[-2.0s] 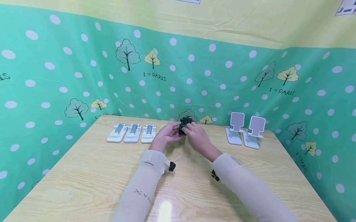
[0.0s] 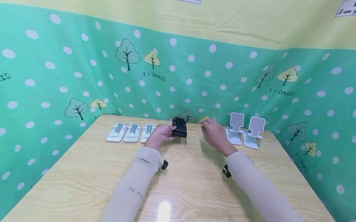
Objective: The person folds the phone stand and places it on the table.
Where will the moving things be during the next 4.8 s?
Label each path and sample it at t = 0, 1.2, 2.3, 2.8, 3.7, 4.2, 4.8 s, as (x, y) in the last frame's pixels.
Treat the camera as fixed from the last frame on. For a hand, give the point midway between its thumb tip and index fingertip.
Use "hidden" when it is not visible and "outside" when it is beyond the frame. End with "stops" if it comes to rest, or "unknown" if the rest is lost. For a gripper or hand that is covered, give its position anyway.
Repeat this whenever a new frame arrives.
black phone stand: (179, 127) (167, 131) (167, 133) (166, 133) (163, 133) stops
white phone stand: (236, 128) (234, 128) (232, 128) (227, 130) (216, 127) (208, 126) (198, 123)
left hand: (173, 128) (156, 131) (161, 133) (159, 134) (171, 123) (176, 125) (187, 130)
right hand: (200, 126) (241, 114) (239, 116) (233, 118) (222, 116) (215, 114) (205, 110)

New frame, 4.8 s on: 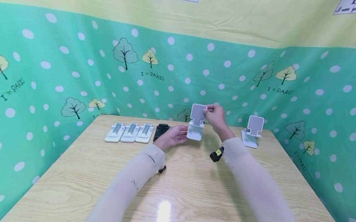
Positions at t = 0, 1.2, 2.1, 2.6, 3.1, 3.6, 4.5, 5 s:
right hand: (204, 110) (198, 109) (200, 110) (201, 111) (202, 111) (201, 111) (199, 116) (197, 118)

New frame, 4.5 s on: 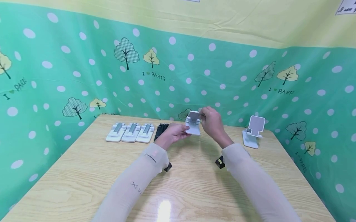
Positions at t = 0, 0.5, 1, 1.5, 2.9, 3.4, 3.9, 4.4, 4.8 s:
white phone stand: (194, 123) (193, 123) (192, 123) (191, 123) (189, 123) (190, 124) (187, 127) (182, 131) (180, 134)
left hand: (187, 127) (186, 126) (185, 125) (184, 123) (183, 123) (183, 125) (180, 127) (175, 130) (170, 131)
right hand: (200, 116) (198, 118) (196, 119) (195, 122) (193, 132) (193, 134) (203, 132) (221, 128) (236, 122)

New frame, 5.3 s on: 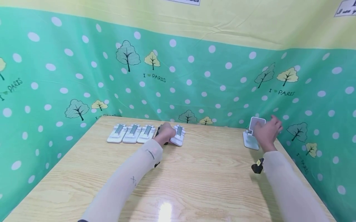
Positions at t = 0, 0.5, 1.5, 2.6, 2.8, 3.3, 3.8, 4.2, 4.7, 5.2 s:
white phone stand: (254, 133) (254, 133) (249, 132) (221, 128) (217, 126) (209, 121) (205, 116) (203, 114) stops
left hand: (169, 132) (169, 133) (172, 126) (181, 126) (186, 128) (194, 130) stops
right hand: (267, 118) (266, 124) (256, 126) (228, 119) (224, 118) (216, 112) (212, 107) (208, 104) (204, 103) (204, 104)

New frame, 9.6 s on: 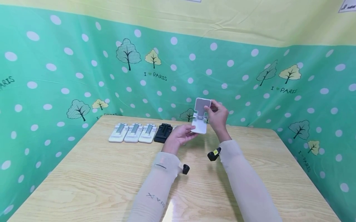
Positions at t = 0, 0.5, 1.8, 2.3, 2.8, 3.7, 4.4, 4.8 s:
white phone stand: (201, 116) (199, 120) (198, 122) (197, 123) (196, 124) (194, 125) stops
right hand: (205, 103) (202, 104) (200, 112) (200, 115) (199, 116) (196, 123) (196, 128) (195, 131)

